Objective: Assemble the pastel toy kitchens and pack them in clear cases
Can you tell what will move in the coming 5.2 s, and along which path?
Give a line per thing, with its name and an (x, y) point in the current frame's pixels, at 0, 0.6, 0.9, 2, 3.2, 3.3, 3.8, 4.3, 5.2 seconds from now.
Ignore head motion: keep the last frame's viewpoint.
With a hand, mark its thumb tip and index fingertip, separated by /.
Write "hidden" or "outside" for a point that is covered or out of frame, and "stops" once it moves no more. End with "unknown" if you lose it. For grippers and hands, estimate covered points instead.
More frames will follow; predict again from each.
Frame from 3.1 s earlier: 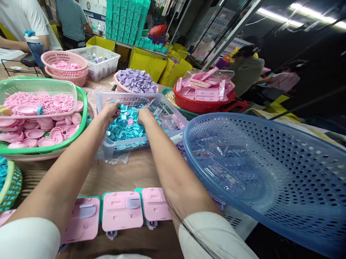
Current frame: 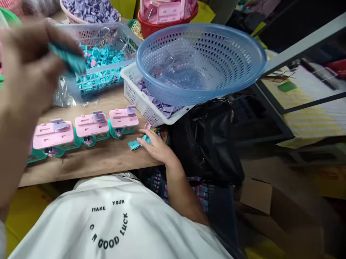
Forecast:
teal plastic toy furniture piece: (146, 140) (144, 135) (123, 110) (118, 114) hidden hidden hidden (114, 122) (114, 122)
teal plastic toy furniture piece: (134, 145) (134, 145) (134, 145) (134, 145) (82, 119) (79, 119) (83, 121) (78, 127) (78, 127)
teal plastic toy furniture piece: hidden (115, 155) (106, 149) (106, 149) (106, 149) (106, 149) (106, 149) (109, 149) (46, 134)
right hand: (137, 140)/(134, 133) (144, 139)/(140, 132) (127, 115)/(123, 113) (118, 111)/(113, 111) (85, 124)/(82, 119) (85, 122)/(82, 120) (85, 124)/(80, 120) (115, 152)/(113, 152) (47, 134)/(46, 129)

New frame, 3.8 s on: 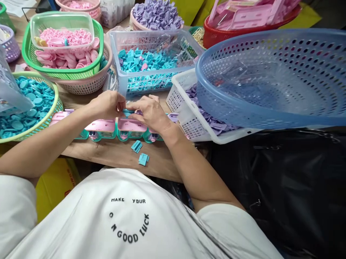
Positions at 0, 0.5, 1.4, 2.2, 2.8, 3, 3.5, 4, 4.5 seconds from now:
teal plastic toy furniture piece: (137, 146) (140, 146) (95, 116) (92, 117) stops
teal plastic toy furniture piece: (143, 159) (143, 159) (143, 159) (143, 159) (104, 141) (62, 134) (67, 130) (64, 109) (71, 109)
left hand: (121, 115)/(122, 113) (134, 153)/(136, 154) (92, 115)/(92, 114) (94, 117)/(91, 110) (102, 151)/(103, 140) (58, 145)/(59, 136) (76, 136)/(57, 122) (64, 112)/(65, 106) (66, 113)/(71, 109)
right hand: (128, 116)/(124, 111) (149, 150)/(146, 150) (96, 116)/(96, 112) (110, 141)/(109, 131) (104, 152)/(94, 139) (54, 142)/(54, 136) (64, 126)/(59, 127) (58, 106)/(56, 107) (66, 112)/(67, 110)

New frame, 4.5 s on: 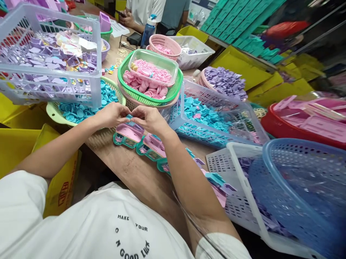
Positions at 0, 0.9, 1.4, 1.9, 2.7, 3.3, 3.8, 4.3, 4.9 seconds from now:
teal plastic toy furniture piece: (129, 117) (126, 110) (132, 114) stops
pink oval toy basin: hidden hidden hidden hidden hidden hidden hidden (152, 92) (145, 102)
left hand: (129, 120)/(130, 118) (125, 112)/(126, 104) unknown
right hand: (130, 120)/(130, 118) (127, 113)/(126, 109) (161, 98)/(166, 93) (232, 211)/(229, 204) (155, 79)/(154, 75) (154, 73)/(153, 77) unknown

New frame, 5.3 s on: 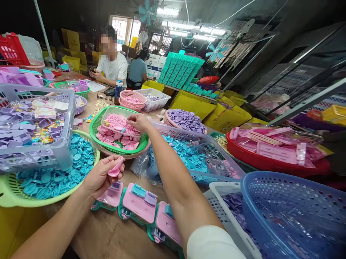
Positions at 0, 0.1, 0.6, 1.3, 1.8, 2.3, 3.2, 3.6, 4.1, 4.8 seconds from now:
pink oval toy basin: (115, 169) (115, 168) outside outside outside outside stops
left hand: (125, 160)/(121, 163) (125, 159)/(121, 163) outside outside outside outside outside outside outside outside
right hand: (128, 123)/(127, 124) (127, 121)/(126, 122) outside outside outside outside outside outside outside outside

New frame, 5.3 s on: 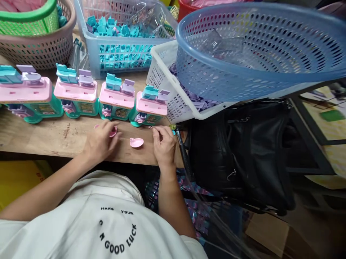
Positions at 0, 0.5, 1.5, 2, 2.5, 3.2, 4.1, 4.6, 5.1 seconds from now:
pink oval toy basin: (113, 132) (113, 130) (117, 133) (122, 139) (122, 139) (123, 142) (121, 144) (123, 137) (127, 129)
pink oval toy basin: (110, 126) (111, 126) (98, 133) (91, 136) (91, 136) (91, 136) (91, 136) (91, 136) (95, 136)
tiny pink toy faucet: (149, 128) (147, 129) (156, 148) (153, 149) (151, 154) (128, 143) (123, 141) (125, 135) hidden
left hand: (121, 134)/(120, 125) (113, 130)/(110, 126) (119, 131)/(114, 133) (125, 139)/(124, 139) (125, 139)/(125, 140) (124, 141)/(125, 143) (120, 142)/(124, 144) (125, 142)/(128, 137) (99, 137)/(96, 136)
right hand: (154, 130)/(149, 132) (148, 128)/(149, 134) (160, 150)/(154, 149) (155, 148)/(153, 150) (155, 152)/(151, 150) (134, 147)/(129, 150) (126, 146)/(123, 150) (128, 138)/(124, 143) (160, 136)/(158, 139)

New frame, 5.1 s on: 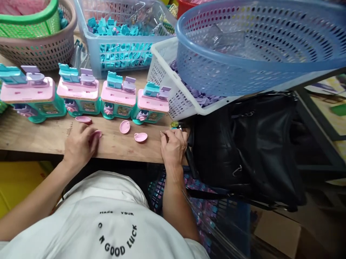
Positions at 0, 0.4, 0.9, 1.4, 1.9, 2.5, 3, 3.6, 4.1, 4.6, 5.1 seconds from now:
pink oval toy basin: (97, 135) (123, 144) (122, 144) (128, 144) (130, 141) (132, 141) (134, 134) stops
pink oval toy basin: (83, 119) (83, 119) (83, 119) (83, 119) (83, 119) (83, 119) (105, 134) (132, 140) (135, 147) stops
tiny pink toy faucet: (162, 133) (131, 141) (127, 143) (131, 142) (130, 140) hidden hidden hidden hidden hidden hidden
tiny pink toy faucet: (166, 131) (166, 131) (166, 131) (166, 131) (166, 131) (166, 131) (159, 136) (144, 144) (141, 143) stops
left hand: (101, 135)/(97, 135) (131, 141)/(126, 146) (126, 143)/(129, 144) (131, 144)/(130, 150) (132, 143)/(132, 149) (128, 149)/(130, 128) (108, 135)/(104, 135) (136, 141)/(136, 142) (138, 145)/(135, 146) (137, 146)/(140, 145) (136, 146)/(139, 145)
right hand: (162, 133)/(160, 136) (133, 145)/(128, 143) (128, 146)/(125, 143) (135, 144)/(131, 142) (134, 143)/(129, 142) (137, 139)/(135, 133) (161, 136)/(158, 138) (144, 146)/(143, 147) (141, 148)/(142, 150) (141, 148)/(142, 149) (140, 147)/(139, 146)

